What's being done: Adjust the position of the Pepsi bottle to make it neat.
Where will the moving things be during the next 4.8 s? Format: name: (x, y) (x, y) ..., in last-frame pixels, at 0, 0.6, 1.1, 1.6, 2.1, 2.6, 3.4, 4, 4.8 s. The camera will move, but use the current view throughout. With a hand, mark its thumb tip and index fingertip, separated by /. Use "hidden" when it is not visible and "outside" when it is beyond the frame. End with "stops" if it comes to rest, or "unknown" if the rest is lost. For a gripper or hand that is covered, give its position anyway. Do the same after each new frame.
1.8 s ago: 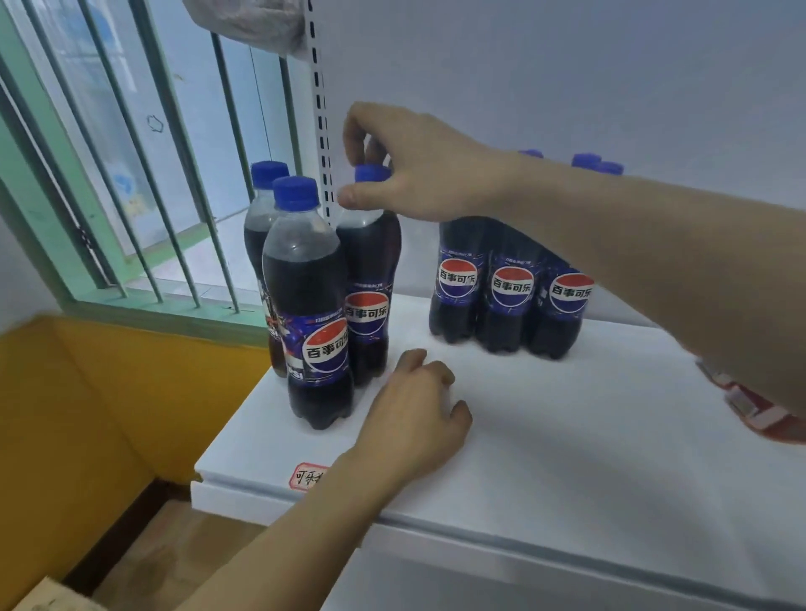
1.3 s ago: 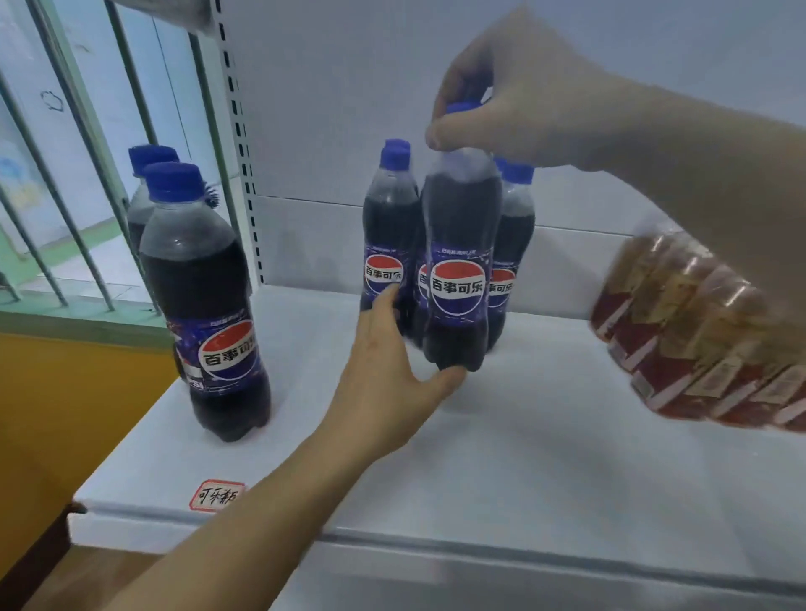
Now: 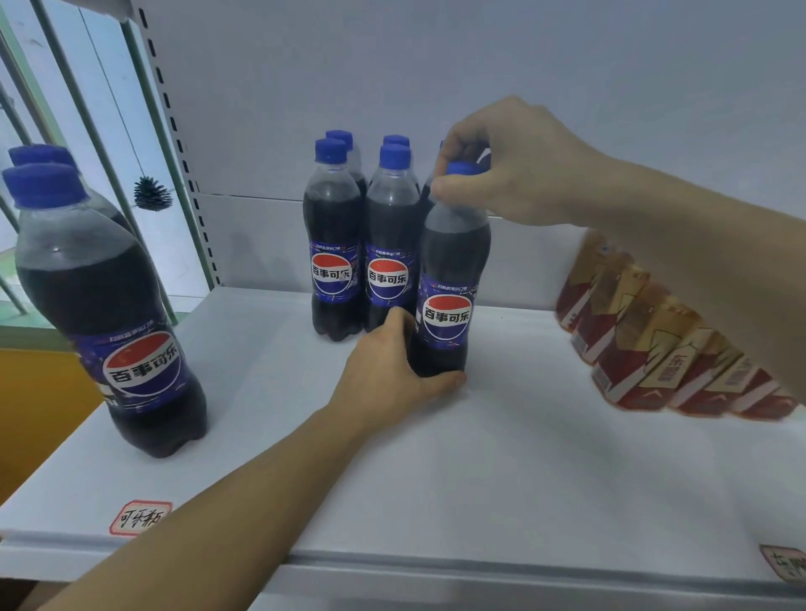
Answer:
Pepsi bottle with blue cap: (451, 275) (453, 279) (447, 286) (379, 312) stops
Pepsi bottle with blue cap: (108, 315) (108, 315) (108, 315) (126, 314) (321, 254) (388, 266) (389, 275) stops
Pepsi bottle with blue cap: (88, 204) (88, 204) (88, 204) (88, 204) (88, 204) (88, 204) (88, 204) (295, 249) (336, 262)
left hand: (463, 380)/(419, 338) (463, 375)/(426, 340) (458, 392)/(417, 340) (268, 460)/(282, 435) (338, 368)/(315, 309) (394, 358)/(375, 315) (248, 371)/(261, 357) (317, 348)/(287, 291) (361, 363)/(314, 283)
right hand: (434, 181)/(440, 181) (438, 190)/(442, 195) (359, 160)/(384, 153) (49, 208)/(56, 192) (266, 141)/(275, 145) (366, 167)/(364, 173) outside/(3, 121) (225, 139)/(246, 137) (477, 294)/(524, 245)

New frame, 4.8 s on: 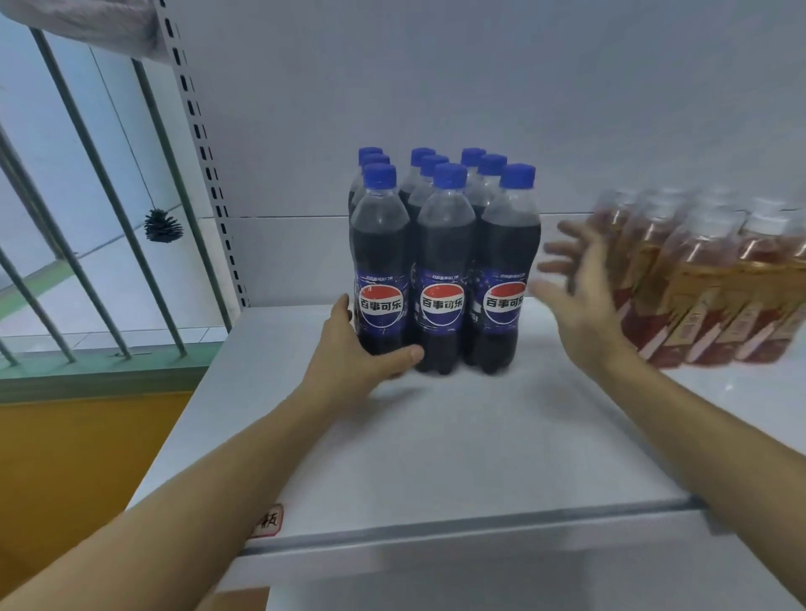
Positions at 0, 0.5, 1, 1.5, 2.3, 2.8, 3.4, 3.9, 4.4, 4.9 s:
Pepsi bottle with blue cap: (505, 270) (506, 268) (501, 268) (496, 267) (494, 269) (483, 267) (448, 268) (455, 268) (454, 268) (442, 271)
Pepsi bottle with blue cap: (443, 270) (443, 270) (443, 270) (443, 270) (434, 269) (421, 269) (386, 270) stops
Pepsi bottle with blue cap: (380, 267) (381, 266) (374, 270) (371, 271) (366, 273) (353, 271) (319, 271) (325, 271) stops
Pepsi bottle with blue cap: (360, 195) (360, 195) (360, 195) (360, 195) (382, 196) (371, 197) (334, 194) stops
Pepsi bottle with blue cap: (422, 195) (422, 195) (422, 195) (422, 195) (415, 194) (404, 194) (378, 182) (372, 195) stops
Pepsi bottle with blue cap: (481, 198) (481, 198) (481, 198) (481, 198) (479, 193) (465, 193) (428, 194) stops
Pepsi bottle with blue cap: (370, 155) (370, 155) (370, 155) (370, 155) (370, 154) (361, 155) (326, 154) stops
Pepsi bottle with blue cap: (422, 157) (422, 157) (422, 157) (422, 157) (423, 154) (414, 153) (377, 151) stops
Pepsi bottle with blue cap: (472, 161) (472, 161) (472, 161) (472, 161) (472, 161) (464, 160) (429, 158) stops
left hand: (426, 355)/(357, 290) (415, 355)/(378, 286) (408, 357)/(376, 292) (339, 261)/(355, 266) (345, 275)/(371, 284) (333, 271)/(362, 285) (300, 273)/(327, 286) (328, 326)/(317, 302) (342, 355)/(320, 314) (350, 368)/(325, 314)
right hand: (524, 279)/(554, 233) (483, 352)/(488, 302) (476, 356)/(486, 305) (538, 240)/(507, 243) (498, 264)/(473, 278) (484, 268)/(461, 282) (454, 267)/(431, 284) (441, 329)/(459, 290) (425, 354)/(450, 297) (367, 203)/(359, 179)

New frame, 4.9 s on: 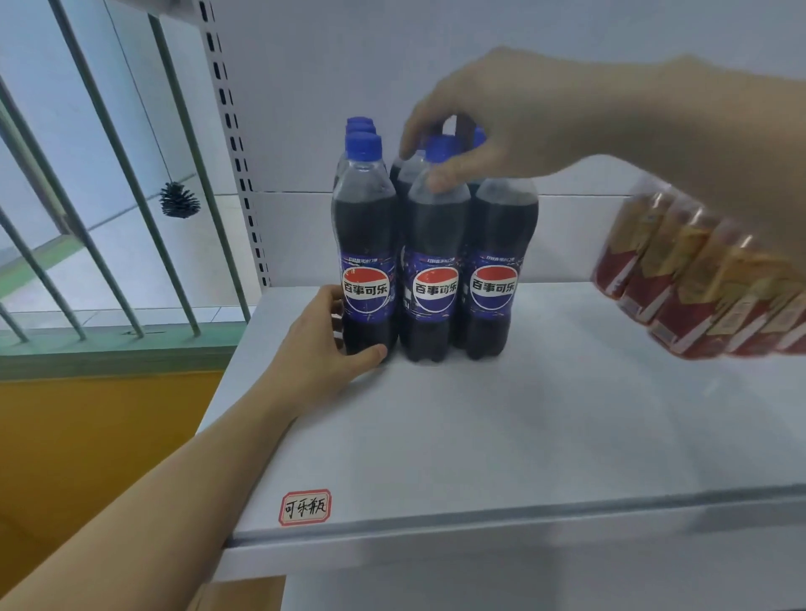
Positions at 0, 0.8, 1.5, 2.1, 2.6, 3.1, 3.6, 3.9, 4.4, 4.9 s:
left hand: (386, 351)/(358, 295) (388, 348)/(357, 293) (387, 348)/(360, 295) (388, 361)/(345, 297) (389, 386)/(340, 330) (394, 349)/(373, 288) (396, 346)/(376, 288) (396, 346)/(371, 286) (394, 346)/(368, 287) (396, 349)/(349, 299)
right hand: (419, 176)/(407, 151) (538, 148)/(570, 102) (475, 349)/(489, 286) (484, 361)/(487, 300) (506, 382)/(515, 311) (461, 344)/(473, 277) (459, 345)/(471, 288) (457, 344)/(470, 282) (455, 336)/(469, 279) (463, 335)/(490, 276)

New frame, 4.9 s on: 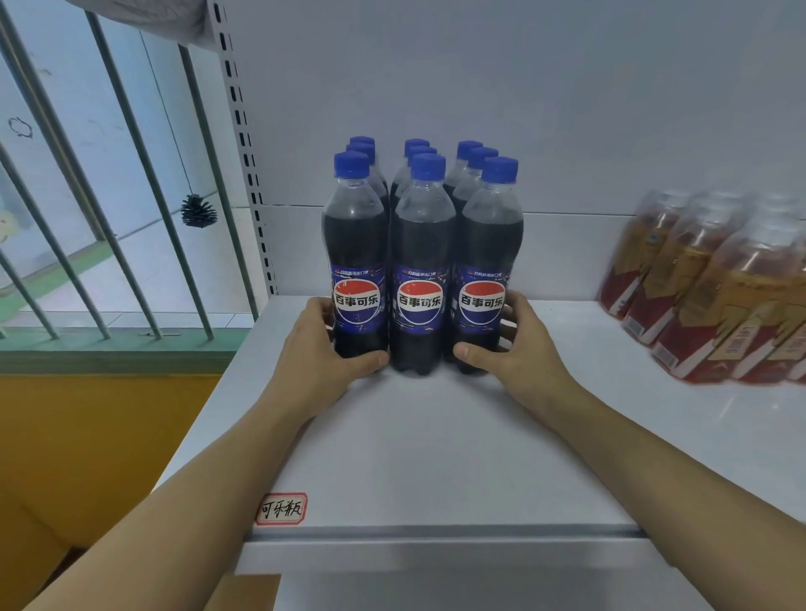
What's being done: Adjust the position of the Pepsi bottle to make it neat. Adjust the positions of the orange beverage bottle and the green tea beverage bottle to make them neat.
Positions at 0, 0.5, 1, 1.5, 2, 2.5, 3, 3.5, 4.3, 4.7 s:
left hand: (388, 359)/(346, 309) (390, 357)/(345, 306) (479, 430)/(436, 420) (772, 461)/(693, 422) (791, 385)/(663, 313) (758, 352)/(703, 297) (759, 347)/(696, 300) (754, 349)/(693, 303) outside outside
right hand: (455, 349)/(486, 291) (455, 351)/(486, 296) (648, 456)/(640, 382) outside outside outside/(781, 296) (805, 348)/(780, 286) (801, 352)/(792, 292) outside outside

